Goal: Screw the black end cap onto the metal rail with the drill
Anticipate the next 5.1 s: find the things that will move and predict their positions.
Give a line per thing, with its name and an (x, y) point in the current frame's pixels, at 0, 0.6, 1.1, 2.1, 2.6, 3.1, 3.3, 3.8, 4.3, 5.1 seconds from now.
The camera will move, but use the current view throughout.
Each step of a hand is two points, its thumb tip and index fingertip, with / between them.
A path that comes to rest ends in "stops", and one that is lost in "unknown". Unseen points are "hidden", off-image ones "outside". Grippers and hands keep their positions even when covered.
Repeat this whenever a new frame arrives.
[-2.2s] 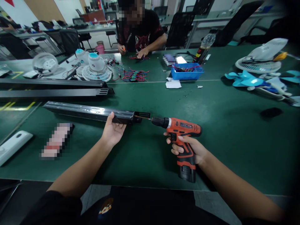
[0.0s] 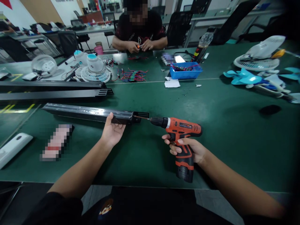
right hand: (177, 142)/(167, 137) (177, 139)/(170, 139) (176, 141)/(170, 139) (177, 140)/(171, 140) (176, 140)/(170, 140) (176, 140)/(170, 141) (176, 139)/(170, 140) (176, 138)/(170, 140) (176, 137)/(170, 140) (177, 130)/(171, 139)

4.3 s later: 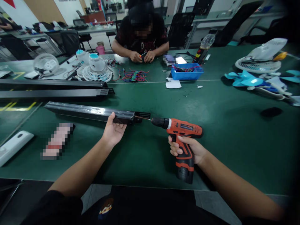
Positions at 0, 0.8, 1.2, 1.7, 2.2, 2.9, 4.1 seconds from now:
right hand: (177, 137)/(171, 140) (178, 131)/(171, 139) (178, 131)/(172, 140) (178, 131)/(173, 141) (178, 130)/(171, 141) (176, 130)/(173, 141) (179, 141)/(167, 138)

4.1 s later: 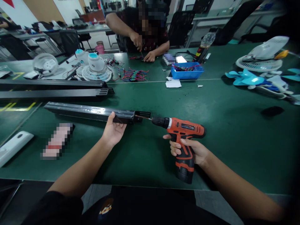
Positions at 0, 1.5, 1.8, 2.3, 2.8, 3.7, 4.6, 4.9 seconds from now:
orange and black cordless drill: (184, 137) (186, 137) (188, 136) (189, 134) (190, 133) (187, 133) stops
right hand: (179, 141)/(168, 137) (188, 142)/(173, 138) (191, 137)/(175, 138) (189, 128)/(175, 132) (190, 131)/(176, 131) (185, 132)/(171, 134) (183, 135)/(174, 137) (181, 137)/(174, 137)

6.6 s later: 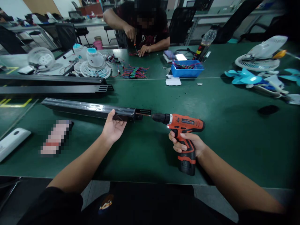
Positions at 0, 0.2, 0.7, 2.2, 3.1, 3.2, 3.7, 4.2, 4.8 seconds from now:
right hand: (180, 135)/(174, 136) (180, 135)/(174, 135) (179, 135)/(174, 136) (179, 137)/(173, 137) (179, 135)/(174, 135) (179, 135)/(176, 136) (179, 133)/(170, 131) (179, 134)/(167, 131) (181, 139)/(170, 134)

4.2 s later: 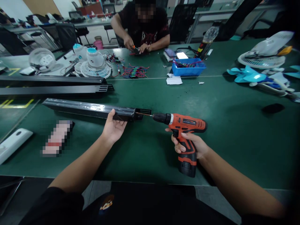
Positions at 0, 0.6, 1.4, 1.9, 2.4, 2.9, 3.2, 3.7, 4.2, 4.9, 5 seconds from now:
right hand: (180, 134)/(168, 130) (182, 139)/(171, 134) (180, 137)/(174, 137) (180, 137)/(175, 137) (180, 137)/(174, 137) (180, 138)/(174, 138) (180, 137)/(174, 138) (180, 137)/(173, 138) (184, 127)/(171, 137) (180, 129)/(173, 138) (180, 129)/(174, 138)

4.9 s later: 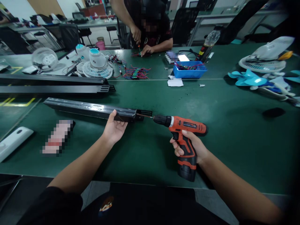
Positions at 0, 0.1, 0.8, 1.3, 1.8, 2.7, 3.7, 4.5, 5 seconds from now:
right hand: (180, 131)/(174, 140) (181, 131)/(174, 140) (181, 131)/(173, 140) (182, 130)/(172, 138) (180, 131)/(174, 140) (182, 129)/(173, 139) (180, 130)/(174, 139) (183, 141)/(169, 135) (182, 140)/(173, 139)

